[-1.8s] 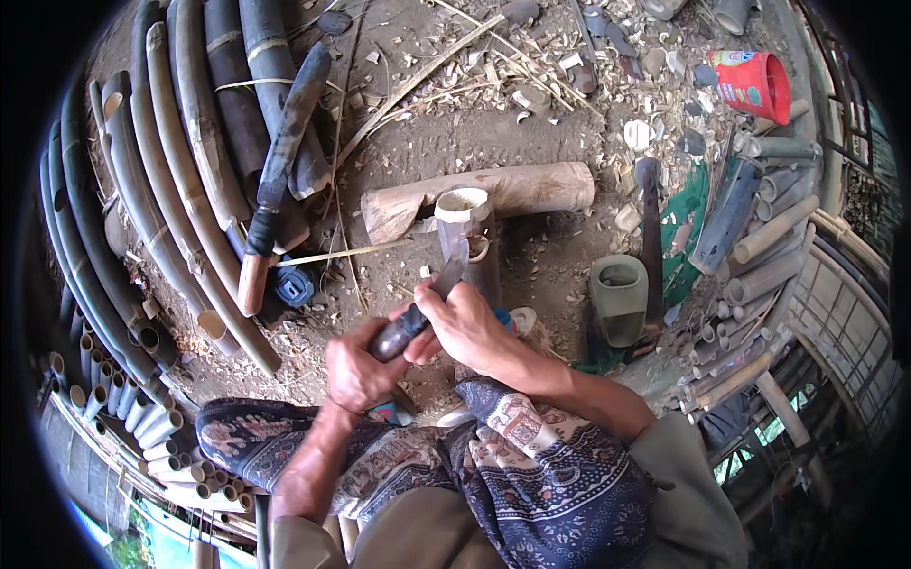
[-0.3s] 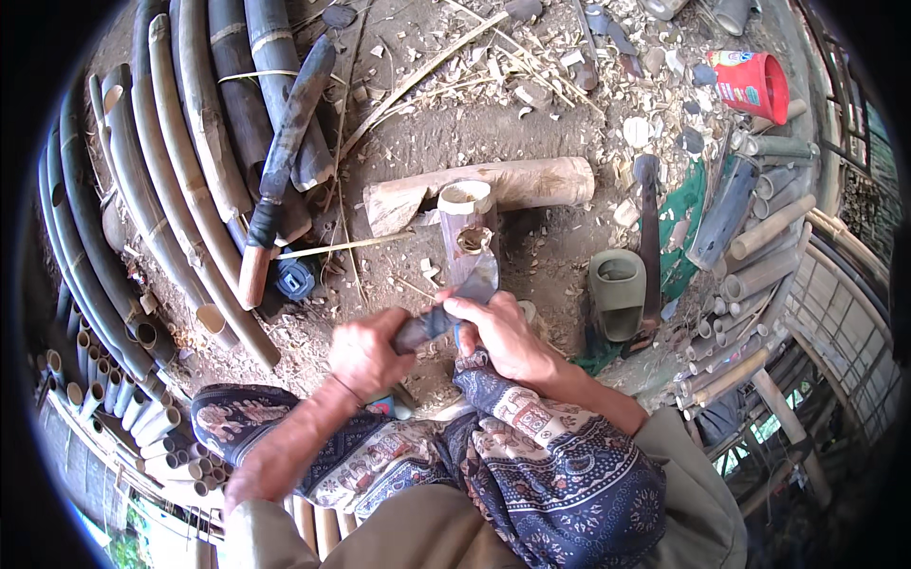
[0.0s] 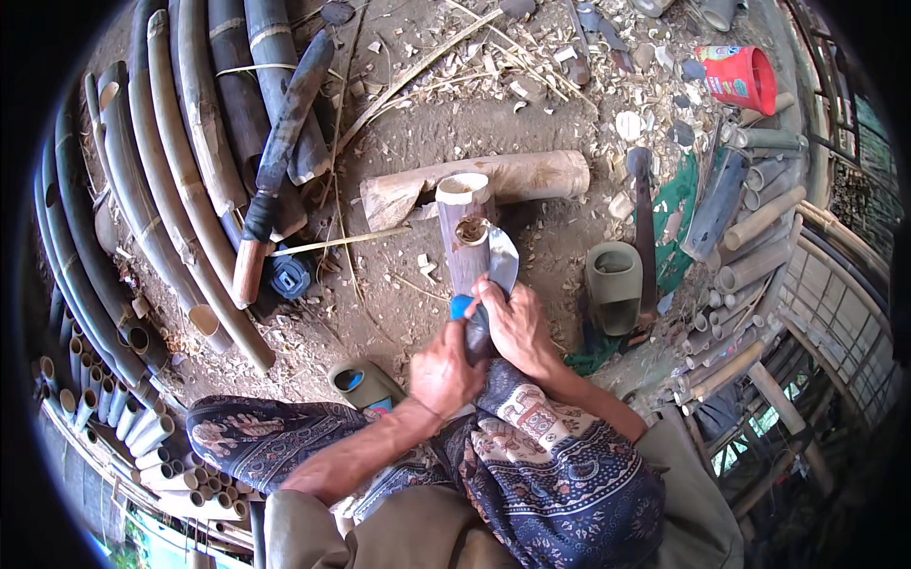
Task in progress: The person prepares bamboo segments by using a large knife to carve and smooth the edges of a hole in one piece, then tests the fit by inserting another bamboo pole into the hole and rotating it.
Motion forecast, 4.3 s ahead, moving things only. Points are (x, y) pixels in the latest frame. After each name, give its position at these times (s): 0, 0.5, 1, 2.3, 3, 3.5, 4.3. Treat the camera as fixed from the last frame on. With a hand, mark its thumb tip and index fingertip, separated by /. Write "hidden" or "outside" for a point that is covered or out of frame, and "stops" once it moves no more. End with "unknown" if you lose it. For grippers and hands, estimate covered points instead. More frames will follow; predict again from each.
curved carving knife with dark handle: (484, 306) (462, 314) (437, 305) (432, 275) (579, 270) (537, 251) (553, 229)
left hand: (467, 355)/(450, 327) (419, 351)/(416, 335) (387, 339)/(390, 318) (379, 264)/(371, 268) (585, 354)/(574, 303) (515, 260)/(538, 280) (259, 164)/(214, 158)
right hand: (476, 284)/(467, 293) (468, 296)/(452, 304) (459, 294)/(437, 295) (462, 260)/(428, 254) (573, 294)/(561, 245) (544, 288)/(529, 269) (554, 228)/(581, 191)

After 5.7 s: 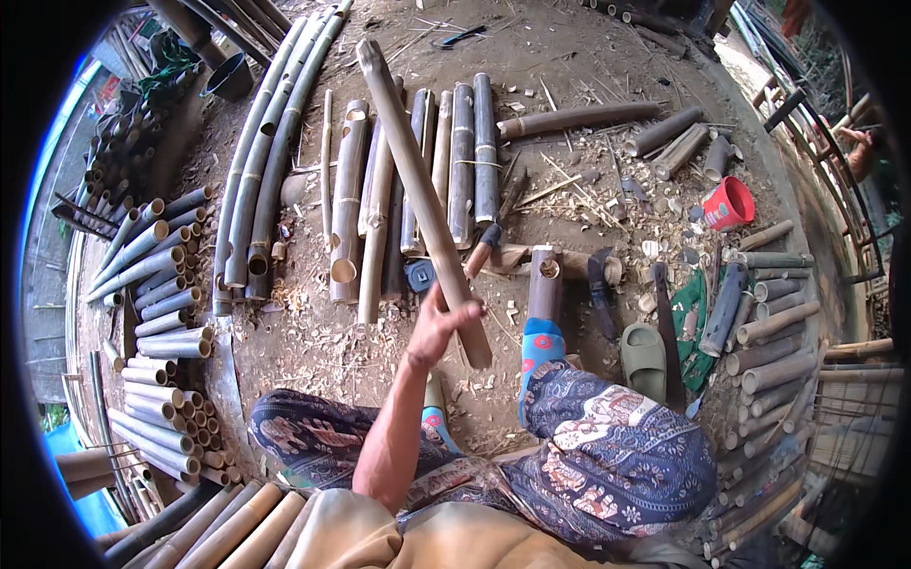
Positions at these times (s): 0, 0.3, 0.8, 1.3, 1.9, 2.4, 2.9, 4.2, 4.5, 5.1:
curved carving knife with dark handle: (601, 292) (601, 292) (601, 292) (601, 292) (601, 292) (601, 292) (601, 292) (602, 304) (578, 315) (554, 317)
slim tan bamboo pole: (423, 206) (447, 279) (607, 189) (614, 195) (667, 167) (697, 198) (546, 198) (464, 178) stops
thick wooden club mallet: hidden hidden (596, 357) (633, 354) (815, 302) (891, 286) hidden (611, 335) stops
left hand: (476, 300)/(463, 273) (462, 236)/(455, 229) (675, 139)/(651, 122) (685, 127)/(661, 117) (700, 188)/(677, 147) (717, 226)/(708, 187) outside (573, 300)/(598, 306) (565, 300)/(575, 312) (549, 299)/(549, 318)
right hand: (554, 385)/(571, 359) (576, 418)/(595, 392) (587, 425)/(606, 398) (611, 425)/(627, 397) (778, 390)/(791, 329) unknown

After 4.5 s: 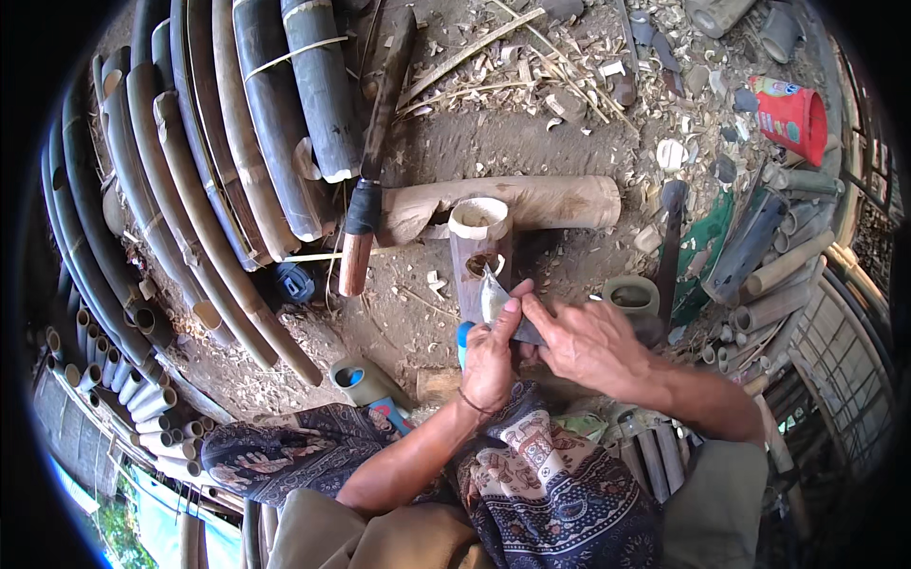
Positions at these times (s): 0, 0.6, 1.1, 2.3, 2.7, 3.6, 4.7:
curved carving knife with dark handle: (534, 324) (495, 336) (518, 296) (422, 324) (427, 331) (438, 344) (423, 275)
left hand: (511, 300)/(530, 289) (484, 300)/(488, 309) (510, 275)/(540, 271) (386, 360)/(371, 333) (438, 327)/(424, 329) (384, 373)/(390, 348) (427, 289)/(410, 290)
right hand: (545, 349)/(537, 300) (486, 361)/(496, 300) (548, 309)/(538, 287) (430, 295)/(406, 319) (501, 277)/(468, 268) (464, 324)/(443, 325) (511, 270)/(486, 262)

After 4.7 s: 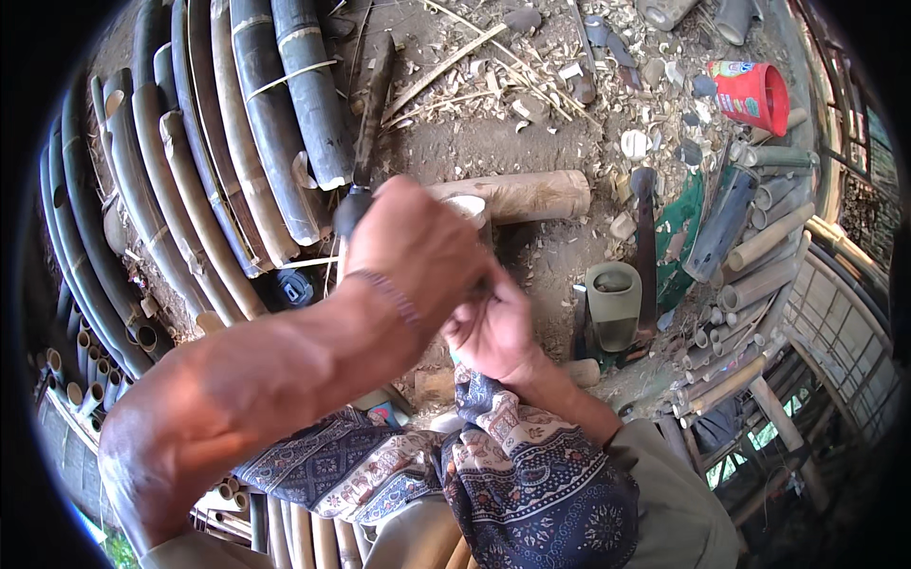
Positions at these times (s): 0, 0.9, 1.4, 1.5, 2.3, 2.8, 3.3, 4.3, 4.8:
curved carving knife with dark handle: (413, 256) (553, 301) (514, 309) (497, 314) (577, 79) (576, 91) stops
slim tan bamboo pole: (216, 256) (216, 256) (216, 256) (216, 256) (235, 258) (257, 339) (539, 295) (646, 303) (633, 205)
thick wooden club mallet: (548, 376) (548, 376) (548, 376) (548, 376) (548, 376) (548, 376) (623, 483) hidden (668, 511)
left hand: (417, 275)/(403, 277) (535, 320)/(568, 314) (502, 286)/(509, 304) (492, 304)/(488, 309) (236, 232)/(216, 225) (257, 321)/(235, 276) (672, 426)/(659, 361) (616, 417)/(628, 374) (602, 365)/(605, 322)
right hand: (493, 258)/(469, 250) (562, 319)/(541, 275) (514, 320)/(500, 292) (491, 327)/(485, 295) (597, 112)/(609, 71) (544, 352)/(537, 336) (620, 398)/(633, 371) unknown

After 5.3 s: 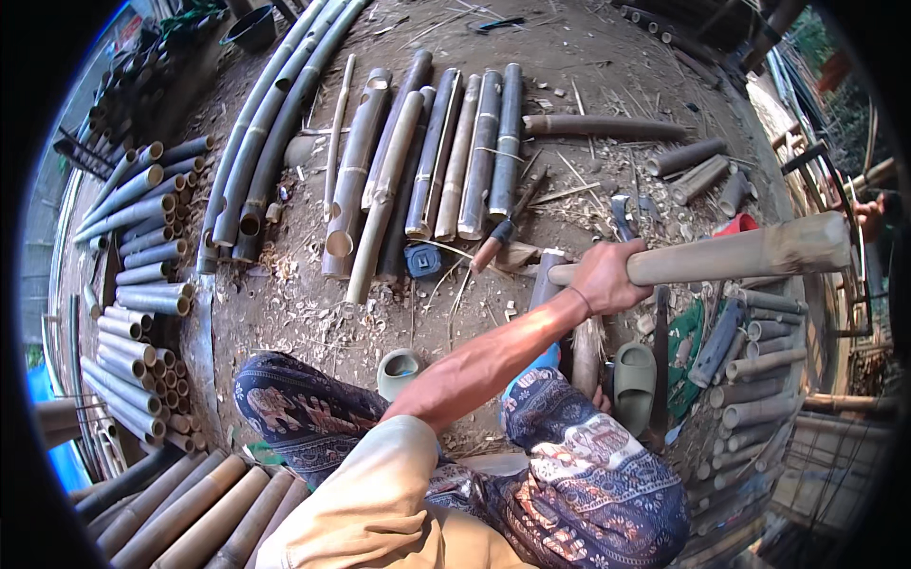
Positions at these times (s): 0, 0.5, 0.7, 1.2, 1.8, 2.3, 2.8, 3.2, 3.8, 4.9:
slim tan bamboo pole: (676, 262) (687, 306) (745, 287) (462, 152) (459, 134) stops
thick wooden club mallet: (587, 363) (561, 335) (561, 335) (561, 335) (561, 335) (587, 355) (584, 360) (583, 369) (586, 361) (591, 360)
left hand: (645, 290)/(643, 262) (655, 330)/(664, 306) (753, 322)/(754, 292) (468, 236)/(446, 221) (378, 232)/(350, 210) (376, 198)/(360, 188) (468, 169)/(460, 148) (467, 184)/(457, 157) (445, 256)/(435, 225) (380, 195)/(371, 204)
right hand: (580, 406)/(611, 384) (598, 267)/(615, 250) (668, 280)/(673, 266) (571, 263)/(591, 241) (574, 419)/(599, 409) (571, 416)/(591, 409) (601, 330)/(617, 334) (574, 387)/(600, 380) (575, 380)/(601, 373) (585, 379)/(603, 376)

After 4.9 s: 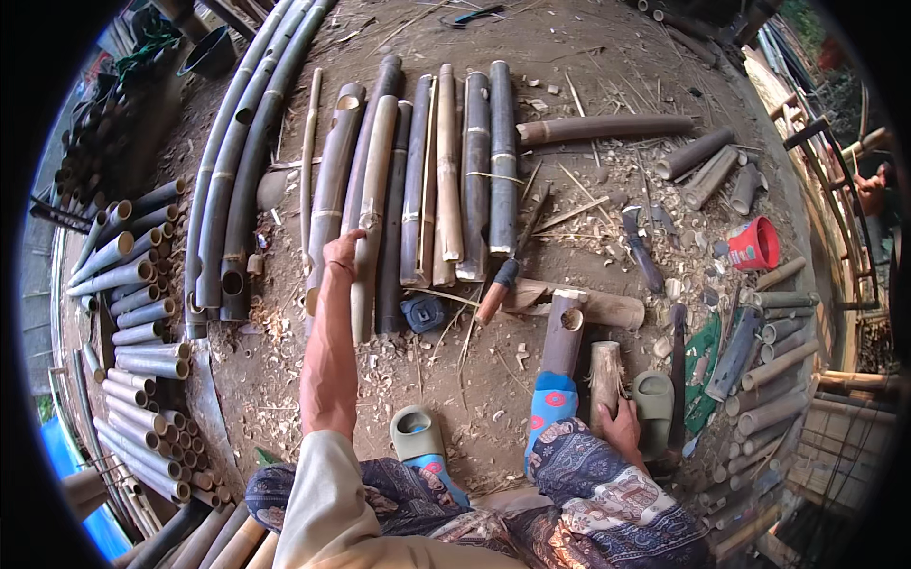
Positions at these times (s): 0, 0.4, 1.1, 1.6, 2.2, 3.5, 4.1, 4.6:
short bamboo segment with carved hole: (562, 336) (562, 336) (562, 336) (562, 336) (539, 357) (598, 331) (551, 283) (554, 304)
thick dark bamboo pole: (366, 149) (376, 129) (548, 319) (668, 384) (607, 364) (619, 318) (576, 341) (567, 350)
left hand: (363, 229)/(355, 239) (352, 176)/(372, 190) (535, 401)/(536, 376) (570, 473)/(564, 436) (553, 375)/(529, 354) (579, 351)/(570, 280) (564, 326)/(519, 296) (568, 357)/(515, 326)
right hand: (600, 407)/(618, 400) (583, 420)/(610, 401) (621, 427)/(648, 408) (661, 344)/(630, 340) (580, 374)/(595, 357) (593, 401)/(582, 355) (559, 360)/(582, 336) (562, 391)/(576, 358)

